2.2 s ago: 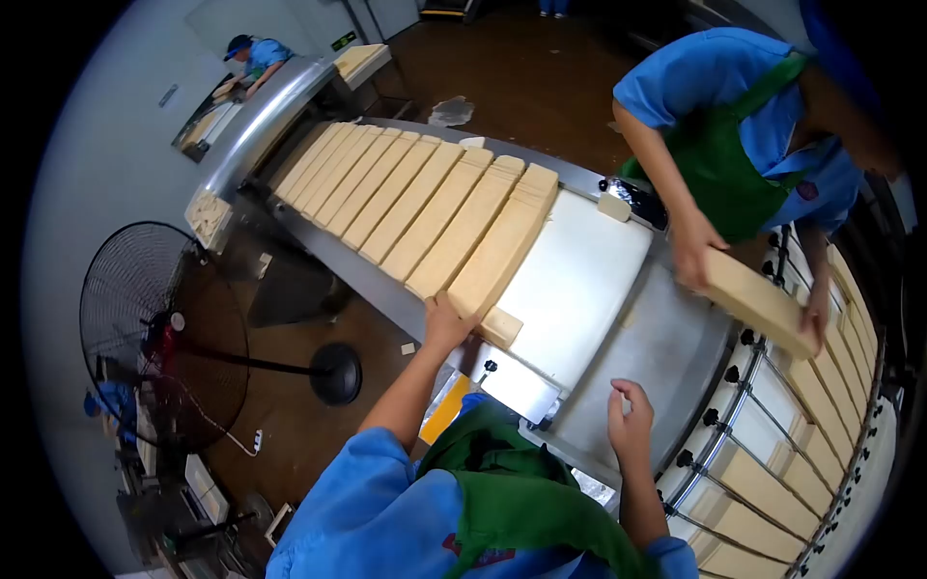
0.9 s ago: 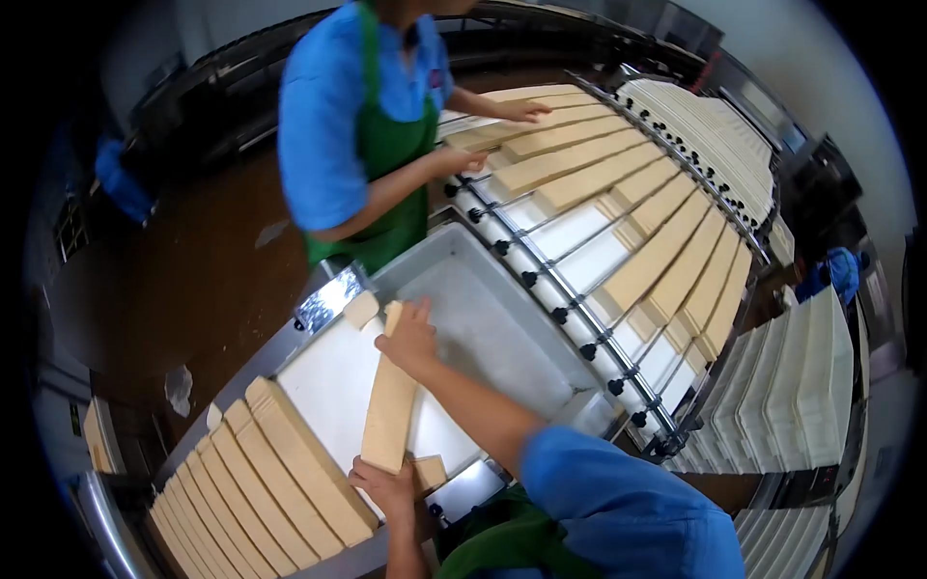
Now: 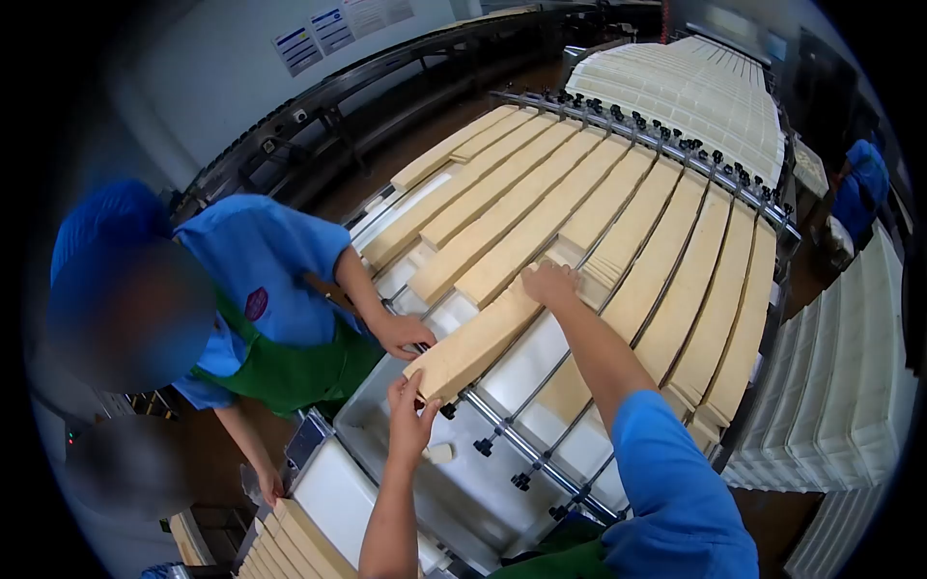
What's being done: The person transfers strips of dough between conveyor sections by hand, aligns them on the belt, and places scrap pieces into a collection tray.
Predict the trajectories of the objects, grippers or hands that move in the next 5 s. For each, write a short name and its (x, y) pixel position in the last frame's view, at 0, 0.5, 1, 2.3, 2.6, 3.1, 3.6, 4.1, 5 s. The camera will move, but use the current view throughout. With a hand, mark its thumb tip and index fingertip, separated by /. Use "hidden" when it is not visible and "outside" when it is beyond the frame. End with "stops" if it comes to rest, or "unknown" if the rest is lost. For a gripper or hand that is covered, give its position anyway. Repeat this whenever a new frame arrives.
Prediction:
long beige dough strip: (479, 340) (499, 320) (511, 310) hidden hidden (532, 300) stops
long beige dough strip: (315, 570) (315, 570) (315, 570) (346, 553) (350, 545) (403, 495) (507, 381) (531, 352) (553, 328)
small dough scrap: hidden (454, 380) (431, 406) hidden hidden hidden hidden hidden hidden
small dough scrap: hidden hidden hidden hidden hidden hidden (438, 450) (476, 415) (455, 470)
left hand: (437, 402)/(419, 372) (464, 380)/(452, 349) (438, 425)/(425, 403) outside outside (390, 557)/(357, 545) (460, 463)/(424, 426) (493, 422)/(470, 389) (460, 490)/(443, 465)
right hand: (531, 270)/(547, 268) (545, 260)/(564, 246) (544, 255)/(580, 237) (278, 532)/(269, 508) (295, 519)/(289, 492) (385, 461)/(412, 430) (555, 309)/(574, 303) (584, 277)/(597, 271) (576, 270)/(589, 256)

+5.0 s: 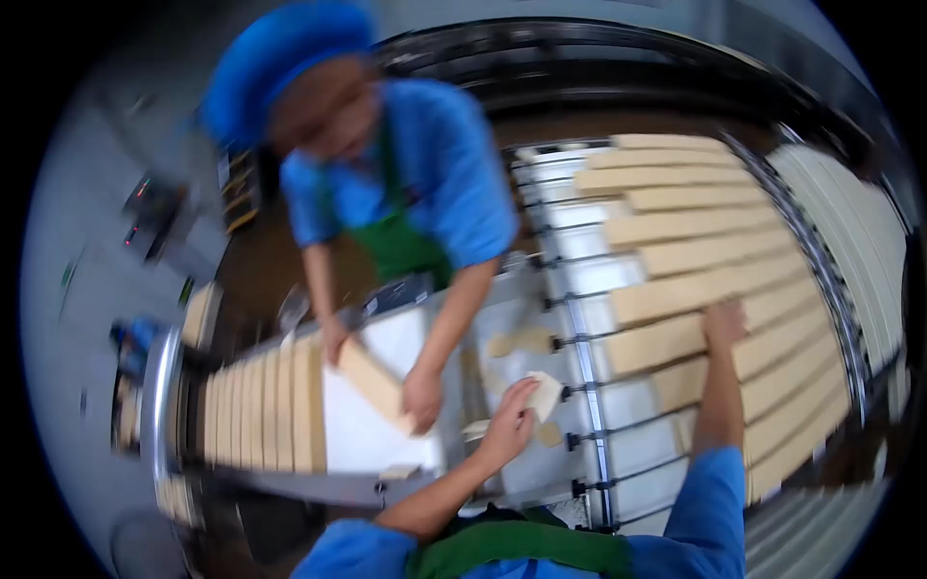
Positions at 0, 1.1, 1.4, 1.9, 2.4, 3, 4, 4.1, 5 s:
long beige dough strip: (668, 340) hidden hidden hidden (726, 365) (726, 365) (726, 365) (726, 365) hidden
long beige dough strip: (306, 404) (306, 404) (316, 408) (368, 399) (557, 464) (657, 537) (720, 522) (721, 521) (709, 511)
small dough scrap: hidden hidden hidden hidden hidden hidden (581, 523) (559, 503) hidden
left hand: (533, 413)/(537, 383) (326, 454)/(298, 449) (327, 454)/(298, 448) (358, 464)/(341, 438) (477, 490)/(474, 459) (546, 566)/(573, 574) (573, 517)/(582, 514) (551, 497)/(557, 492) (342, 457)/(317, 449)
right hand: (714, 308)/(728, 305) (323, 378)/(330, 351) (293, 364)/(301, 342) (359, 350)/(389, 326) (653, 445)/(682, 453) (725, 494)/(731, 493) (611, 554)/(614, 546) (614, 556)/(614, 542) (476, 474)/(481, 453)

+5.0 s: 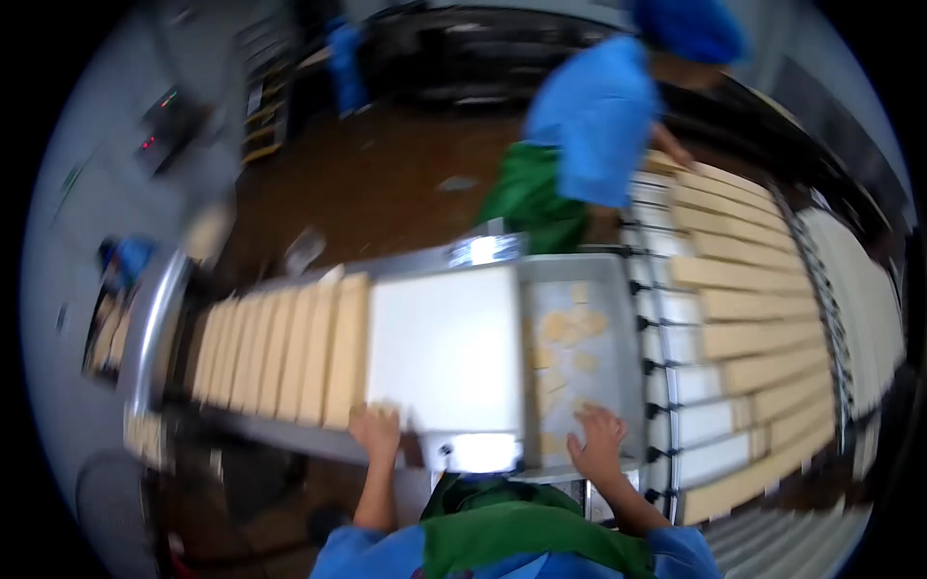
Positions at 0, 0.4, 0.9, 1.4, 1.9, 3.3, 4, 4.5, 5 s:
long beige dough strip: (346, 350) (346, 350) (399, 359) (441, 362) (588, 389) (729, 456) (727, 454) (752, 445) (752, 445)
small dough scrap: hidden hidden hidden hidden hidden (699, 469) (652, 421) hidden hidden
left hand: (394, 414)/(364, 402) (365, 419)/(331, 410) (372, 413)/(332, 399) (393, 408)/(362, 392) (534, 418)/(528, 371) (693, 484)/(714, 462) (638, 434)/(655, 406) (409, 406)/(372, 397) (365, 413)/(329, 404)
right hand: (570, 438)/(578, 417) (436, 365)/(442, 337) (342, 304)/(352, 278) (411, 304)/(442, 280) (664, 372)/(696, 380) (769, 433)/(783, 435) (773, 405)/(788, 411) (631, 371)/(645, 348) (420, 339)/(430, 311)

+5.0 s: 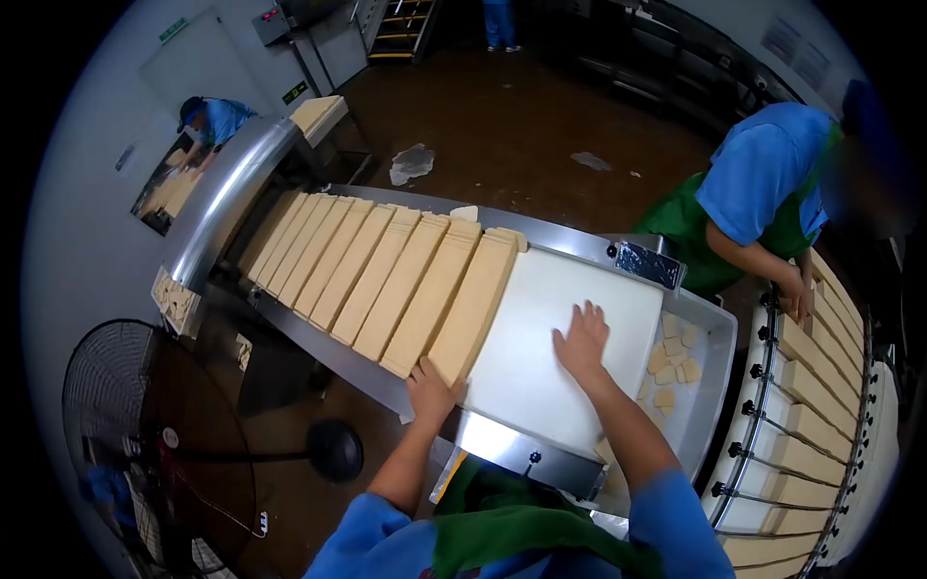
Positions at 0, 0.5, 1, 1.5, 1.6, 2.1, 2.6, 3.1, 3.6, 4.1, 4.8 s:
long beige dough strip: (475, 305) (474, 312) (590, 359) (703, 454) (724, 484) (746, 521) (755, 521) (783, 528) (769, 527) stops
long beige dough strip: (401, 287) (401, 287) (401, 287) (401, 287) (401, 287) (401, 287) (401, 287) (401, 287) (401, 287) (401, 287) (483, 316)
small dough scrap: hidden hidden hidden hidden hidden (719, 524) (727, 524) (732, 507) hidden hidden hidden
left hand: (460, 383)/(422, 360) (469, 386)/(429, 361) (533, 423)/(517, 386) (634, 464)/(650, 424) (667, 490)/(691, 452) (709, 537)/(737, 512) (721, 535)/(743, 512) (723, 509)/(745, 492) (645, 464)/(656, 444) (440, 382)/(413, 371) (463, 375)/(422, 347)
right hand: (556, 332)/(578, 306) (474, 256)/(497, 234) (612, 312)/(650, 308) (747, 446)/(765, 460) (764, 483)/(771, 497) (780, 512)/(771, 521) (779, 515)/(779, 521) (732, 518)/(750, 501) (728, 497)/(734, 484) (600, 457)/(598, 453) (474, 261)/(494, 235)

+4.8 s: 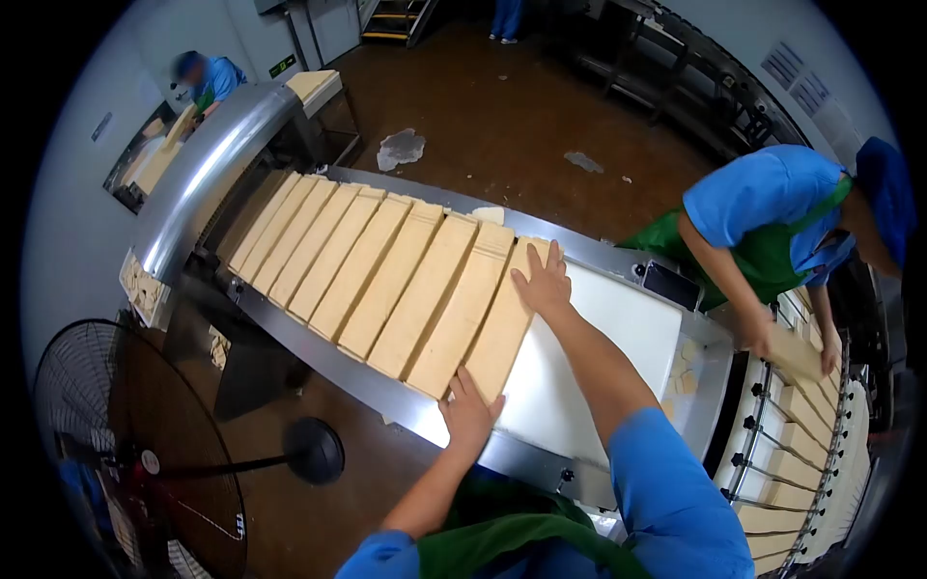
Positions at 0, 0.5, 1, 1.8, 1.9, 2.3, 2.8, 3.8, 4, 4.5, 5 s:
long beige dough strip: (505, 327) (545, 352) (658, 416) (734, 473) (734, 473) (749, 482) (753, 484) (759, 487) (772, 493) (784, 503) (785, 504)
left hand: (501, 397)/(457, 367) (516, 413)/(485, 379) (628, 446)/(636, 406) (734, 489)/(759, 461) (735, 489)/(758, 462) (745, 493)/(759, 473) (749, 494)/(762, 474) (749, 494)/(764, 476) (746, 493)/(761, 475) (702, 468)/(718, 442) (576, 454)/(567, 449)
right hand: (514, 274)/(534, 246) (577, 302)/(617, 281) (723, 416)/(745, 425) (777, 483)/(771, 489) (775, 485)/(770, 490) (772, 485)/(777, 488) (779, 491)/(780, 501) (780, 480)/(787, 484) (775, 472)/(791, 469) (756, 482)/(762, 473) (748, 476)/(766, 470)

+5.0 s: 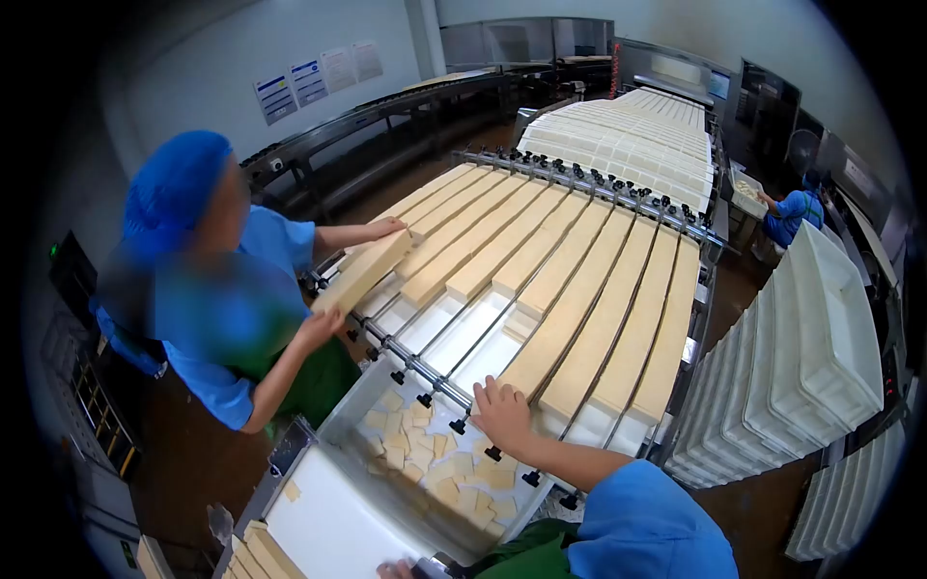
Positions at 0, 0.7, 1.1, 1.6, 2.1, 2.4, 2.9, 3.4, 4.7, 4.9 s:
long beige dough strip: (546, 347) (526, 354) (526, 354) (526, 354) (526, 354) (526, 354) (526, 354) (526, 354) hidden hidden
long beige dough strip: hidden (289, 577) (289, 577) (289, 577) (284, 574) (293, 566) (335, 495) (419, 358) (463, 330) (463, 330)
left hand: (408, 572)/(407, 573) (427, 554)/(422, 545) outside outside outside outside (359, 545)/(326, 536) (395, 411)/(372, 389) (353, 575)/outside outside
right hand: (478, 416)/(479, 388) (480, 403)/(490, 375) (485, 396)/(497, 368) (458, 407)/(470, 383) (265, 544)/(255, 520) (267, 536)/(262, 512) (344, 452)/(363, 421) (464, 314)/(484, 307) (412, 408)/(406, 395) (384, 471)/(377, 460)

